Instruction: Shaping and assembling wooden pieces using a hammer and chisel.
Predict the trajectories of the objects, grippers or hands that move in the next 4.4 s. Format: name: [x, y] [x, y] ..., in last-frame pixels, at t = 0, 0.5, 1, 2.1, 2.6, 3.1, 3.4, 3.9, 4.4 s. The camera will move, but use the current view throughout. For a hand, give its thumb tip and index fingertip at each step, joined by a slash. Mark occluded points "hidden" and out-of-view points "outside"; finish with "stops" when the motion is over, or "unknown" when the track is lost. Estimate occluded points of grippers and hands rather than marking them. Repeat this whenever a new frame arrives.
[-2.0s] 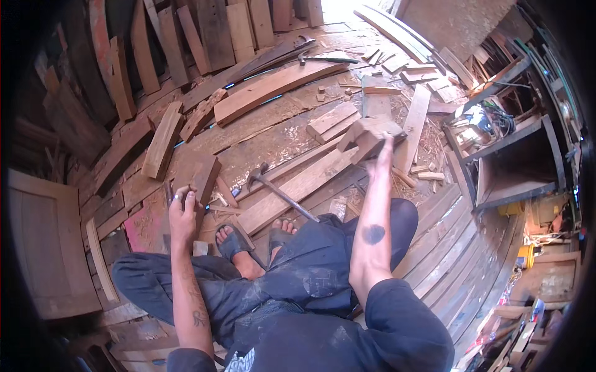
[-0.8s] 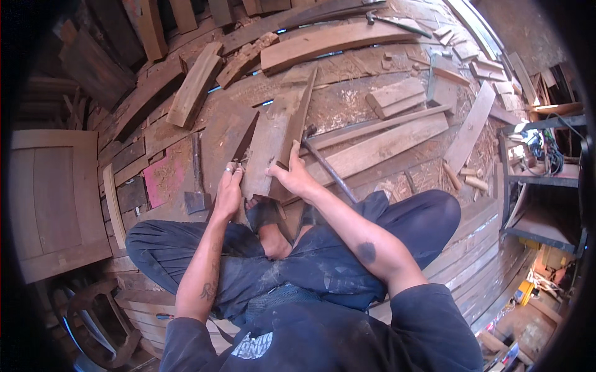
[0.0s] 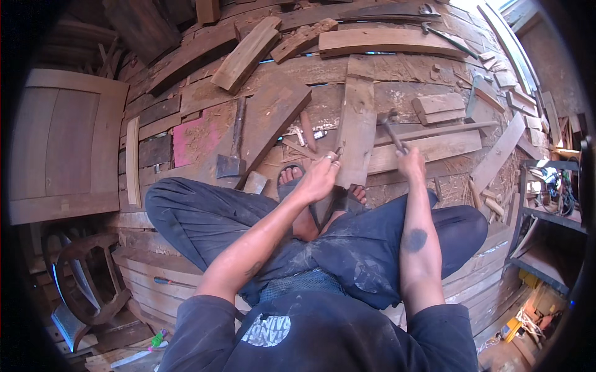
claw hammer with dark metal handle: [397, 141] [462, 130] [429, 130] [426, 102] [416, 102] [402, 103] [437, 88] [398, 109] [518, 18]
long rusty nail: [338, 151] [358, 116] [365, 107] [373, 88] [371, 90] stops
left hand: [338, 164]/[336, 158] [346, 106]/[350, 103] [353, 102]/[353, 97] [368, 90]/[369, 87] [369, 89]/[369, 87] [367, 90]/[366, 88] [360, 107]/[354, 89] [365, 154]/[341, 146] [364, 149]/[339, 147]
right hand: [396, 154]/[403, 145] [458, 130]/[449, 124] [424, 131]/[414, 130] [419, 124]/[415, 115] [415, 119]/[415, 102] [401, 120]/[406, 97] [433, 106]/[433, 88] [397, 117]/[400, 112] unknown

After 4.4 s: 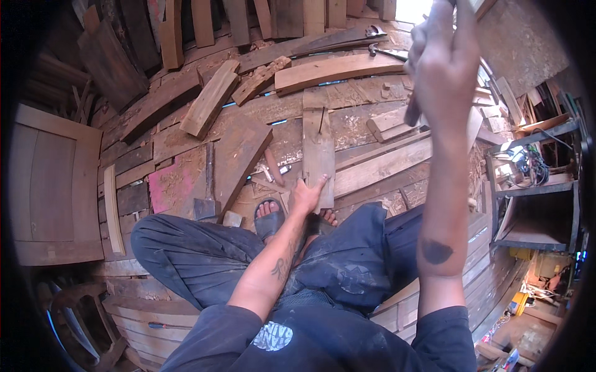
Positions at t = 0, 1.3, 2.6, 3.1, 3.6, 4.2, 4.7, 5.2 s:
claw hammer with dark metal handle: [436, 33] [374, 94] [351, 141] [416, 43] [365, 157] [368, 159] [361, 158] [362, 158]
left hand: [326, 176]/[303, 178] [326, 178]/[302, 173] [327, 178]/[302, 172] [325, 177]/[300, 170] [316, 110]/[307, 109] [320, 111]/[324, 114] [320, 113]/[323, 120] [321, 120]/[323, 124]
right hand: [433, 10]/[425, 0] [378, 100]/[373, 90] [364, 134]/[363, 127] [414, 51]/[404, 32] [362, 162]/[361, 169] [356, 173]/[365, 172] [336, 165]/[348, 162] [323, 169]/[333, 171]

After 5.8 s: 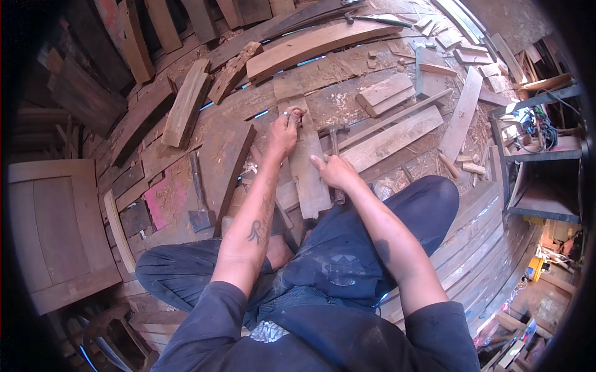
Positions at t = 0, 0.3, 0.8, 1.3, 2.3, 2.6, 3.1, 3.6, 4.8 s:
left hand: [298, 110]/[303, 113] [297, 103]/[301, 111] [299, 114]/[301, 117] [293, 101]/[295, 103] [292, 96]/[297, 111] [298, 121]/[289, 114] [305, 142]/[280, 138] [303, 158]/[284, 145] [307, 151]/[287, 142]
right hand: [312, 160]/[327, 163] [310, 158]/[325, 160] [312, 158]/[327, 162] [309, 156]/[322, 160] [311, 157]/[322, 164] [312, 156]/[325, 163] [289, 97]/[291, 94] [261, 80]/[269, 86] [267, 84]/[274, 89]

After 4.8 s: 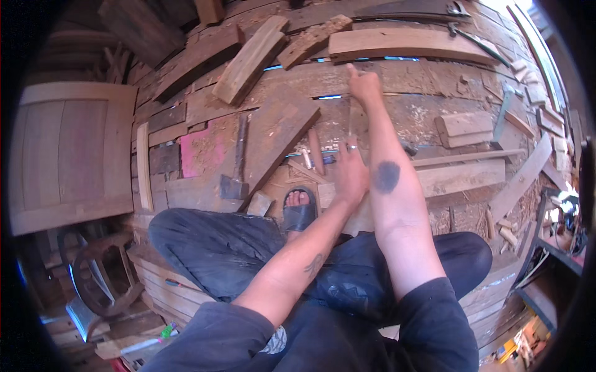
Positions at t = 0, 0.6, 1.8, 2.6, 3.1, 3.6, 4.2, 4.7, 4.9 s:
left hand: [365, 156]/[348, 138] [370, 152]/[349, 136] [366, 148]/[347, 130] [361, 148]/[348, 131] [360, 140]/[349, 134] [373, 154]/[347, 134] [377, 161]/[354, 131] [379, 166]/[355, 136] [380, 167]/[359, 136]
right hand: [345, 68]/[350, 75] [343, 87]/[346, 93] [361, 104]/[358, 111] [369, 114]/[361, 116] [364, 84]/[370, 90] [359, 81]/[369, 91] [356, 77]/[361, 88] [354, 91]/[356, 103] [350, 108]/[352, 118]

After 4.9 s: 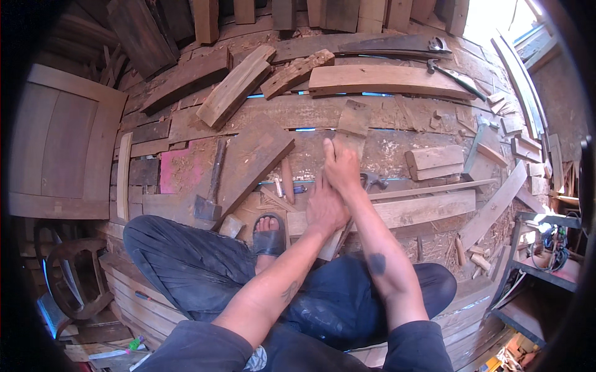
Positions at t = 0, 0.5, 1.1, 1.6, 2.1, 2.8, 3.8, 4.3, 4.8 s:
long rusty nail: hidden [337, 183] [362, 161] [380, 169] [397, 178] hidden [361, 218] stops
left hand: [352, 199]/[334, 169] [349, 195]/[333, 161] [358, 198]/[333, 163] [358, 196]/[338, 167] [357, 194]/[335, 165] [329, 199]/[319, 167] [344, 223]/[337, 194] stops
right hand: [327, 141]/[328, 151] [345, 165]/[342, 174] [378, 128]/[374, 141] [352, 111]/[349, 113] [410, 167]/[408, 165] [381, 188]/[383, 177] [396, 173]/[398, 170] [400, 160]/[403, 162] [454, 157]/[453, 150]

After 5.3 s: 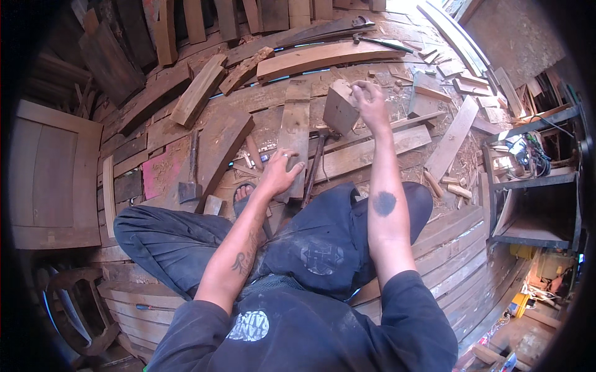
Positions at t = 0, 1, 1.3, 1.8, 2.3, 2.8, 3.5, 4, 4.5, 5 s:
claw hammer with dark metal handle: [315, 166] [315, 166] [315, 166] [325, 164] [342, 132] [315, 80] [292, 68] [327, 91] [290, 162] [323, 76]
short thick wooden block: [342, 107] [271, 95] [241, 121] [264, 122] [265, 125] [266, 128] [269, 126] [268, 128] [266, 129] [274, 133]
left hand: [303, 164]/[296, 153] [285, 119]/[262, 83] [250, 127]/[233, 116] [265, 132]/[248, 120] [277, 138]/[259, 124] [275, 144]/[260, 126] [278, 141]/[264, 122] [277, 142]/[263, 125] [279, 143]/[264, 126] [283, 151]/[267, 131]
right hand: [357, 87]/[356, 84] [297, 73]/[291, 67] [342, 102]/[345, 98] [315, 166]/[320, 169] [345, 128]/[348, 131] [357, 130]/[348, 109] [352, 107]/[333, 107] [374, 121]/[363, 132] [320, 168]/[322, 169] [357, 127]/[355, 115]

